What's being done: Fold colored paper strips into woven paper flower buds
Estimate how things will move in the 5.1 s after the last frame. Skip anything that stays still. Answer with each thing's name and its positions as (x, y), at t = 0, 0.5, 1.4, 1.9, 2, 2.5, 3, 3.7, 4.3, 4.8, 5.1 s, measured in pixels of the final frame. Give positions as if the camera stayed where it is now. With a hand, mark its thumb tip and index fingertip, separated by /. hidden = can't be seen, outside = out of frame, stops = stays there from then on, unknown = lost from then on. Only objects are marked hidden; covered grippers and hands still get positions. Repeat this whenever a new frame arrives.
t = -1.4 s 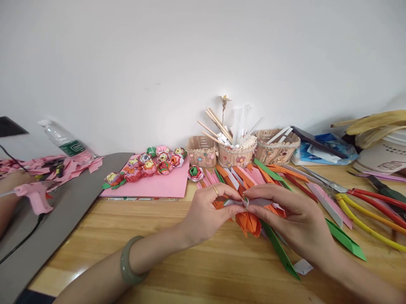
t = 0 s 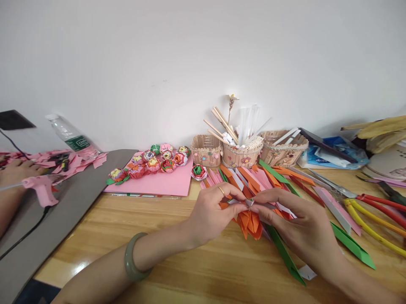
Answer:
orange and white paper flower: (249, 219) (248, 217) (251, 215) (253, 217) (254, 218) (254, 227) (250, 226) (250, 229) (247, 227) (246, 220) (246, 221)
left hand: (247, 206)/(244, 201) (243, 204)/(244, 203) (247, 205)/(249, 203) (252, 211)/(249, 207) (251, 210)/(247, 207) (252, 215)/(242, 208) (249, 210)/(241, 206) (249, 213)/(249, 211) (246, 206)/(250, 209) (245, 204)/(243, 203) (245, 206)/(243, 205)
right hand: (253, 206)/(253, 205) (253, 206)/(253, 206) (257, 209)/(253, 206) (255, 210)/(255, 206) (255, 209)/(256, 208) (254, 208)/(260, 216) (248, 207)/(254, 213) (256, 211)/(257, 218) (256, 214)/(253, 215) stops

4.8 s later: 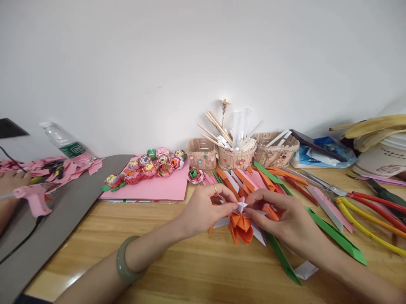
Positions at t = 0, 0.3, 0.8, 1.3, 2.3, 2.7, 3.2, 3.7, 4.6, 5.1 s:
orange and white paper flower: (240, 221) (240, 222) (244, 226) (243, 219) (239, 208) (237, 205) (236, 205) (235, 204) (242, 204) (245, 212)
left hand: (239, 205)/(237, 205) (239, 207)/(237, 206) (236, 209)/(234, 216) (236, 190)/(242, 193) (233, 198)/(239, 203) (230, 194)/(233, 199) (228, 192)/(229, 198) (226, 190)/(227, 195) (232, 189)/(227, 191) (236, 202)/(243, 196)
right hand: (246, 208)/(245, 212) (246, 208)/(246, 215) (251, 212)/(251, 220) (253, 210)/(251, 216) (242, 205)/(250, 218) (241, 207)/(250, 219) (241, 206)/(250, 218) (241, 208)/(251, 221) (261, 185)/(257, 190) (248, 202)/(242, 203)

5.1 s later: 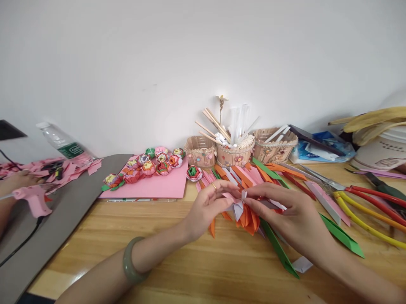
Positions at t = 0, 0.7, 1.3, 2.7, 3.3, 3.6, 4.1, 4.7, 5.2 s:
orange and white paper flower: (243, 209) (245, 208) (246, 229) (238, 217) (240, 219) (239, 217) (235, 203) stops
left hand: (234, 198)/(240, 192) (238, 201)/(237, 201) (246, 218)/(239, 214) (239, 201)/(237, 198) (235, 207)/(237, 214) (237, 195)/(243, 195) (233, 193)/(236, 198) (230, 194)/(230, 198) (227, 196)/(231, 199)
right hand: (246, 198)/(240, 200) (253, 203)/(245, 198) (246, 213)/(247, 220) (244, 204)/(242, 214) (245, 207)/(246, 217) (250, 207)/(242, 210) (242, 201)/(247, 218) (246, 203)/(253, 217) (247, 204)/(255, 218)

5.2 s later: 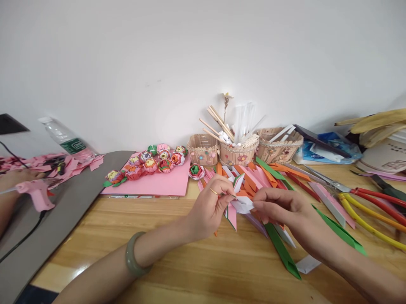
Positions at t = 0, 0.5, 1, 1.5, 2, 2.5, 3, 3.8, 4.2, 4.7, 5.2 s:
orange and white paper flower: (239, 203) (240, 199) (241, 200) (240, 200) (240, 204) (238, 217) (239, 233) (240, 229) (238, 209) (237, 204) (240, 206)
left hand: (231, 195)/(236, 198) (239, 201)/(243, 196) (238, 203)/(241, 204) (235, 194)/(234, 194) (240, 194)/(235, 193) (241, 204)/(235, 201) (244, 215)/(239, 211) (245, 211)/(238, 208) (240, 200)/(235, 198) (236, 191)/(231, 190) (237, 194)/(232, 192)
right hand: (252, 203)/(260, 218) (248, 205)/(248, 217) (248, 201)/(257, 216) (250, 200)/(259, 217) (259, 210)/(248, 204) (251, 210)/(239, 208) (255, 221)/(251, 227) (255, 221)/(250, 225) (247, 206)/(253, 222) (246, 207)/(257, 224) (252, 192)/(249, 196)

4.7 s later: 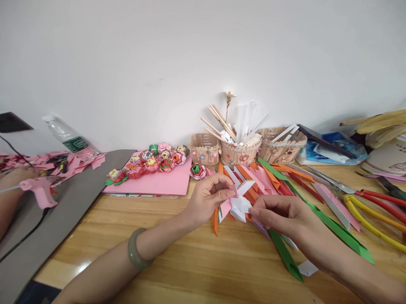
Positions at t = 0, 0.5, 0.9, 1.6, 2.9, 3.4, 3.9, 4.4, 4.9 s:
orange and white paper flower: (239, 205) (241, 207) (249, 209) (247, 209) (249, 215) (249, 215) (248, 214) (250, 218) (249, 225)
left hand: (237, 192)/(232, 190) (239, 195)/(234, 193) (249, 210)/(242, 200) (244, 199)/(240, 197) (246, 205)/(240, 203) (248, 207)/(242, 204) (244, 206)/(242, 207) (247, 210)/(241, 211) (247, 211)/(244, 208)
right hand: (247, 208)/(258, 226) (253, 193)/(251, 196) (258, 202)/(258, 208) (257, 203)/(253, 198) (251, 205)/(255, 206) (252, 210)/(251, 205) (254, 212)/(250, 210) (255, 214)/(259, 220) (250, 209)/(252, 214)

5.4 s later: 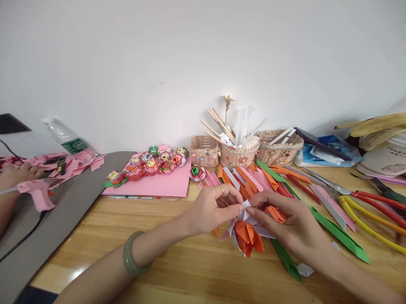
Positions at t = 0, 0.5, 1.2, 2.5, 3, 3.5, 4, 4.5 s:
orange and white paper flower: (247, 228) (246, 224) (246, 213) (233, 194) (237, 191) (247, 201) (246, 198) (239, 204)
left hand: (247, 209)/(242, 208) (245, 206)/(240, 203) (248, 201)/(240, 200) (225, 183)/(224, 187) (223, 176)/(222, 185) (238, 196)/(235, 191) (230, 199)/(229, 183) (238, 191)/(238, 195)
right hand: (249, 209)/(248, 217) (249, 206)/(247, 207) (254, 204)/(251, 207) (237, 210)/(248, 226) (240, 210)/(251, 177) (238, 214)/(242, 187) (249, 198)/(250, 184) (262, 206)/(255, 198)

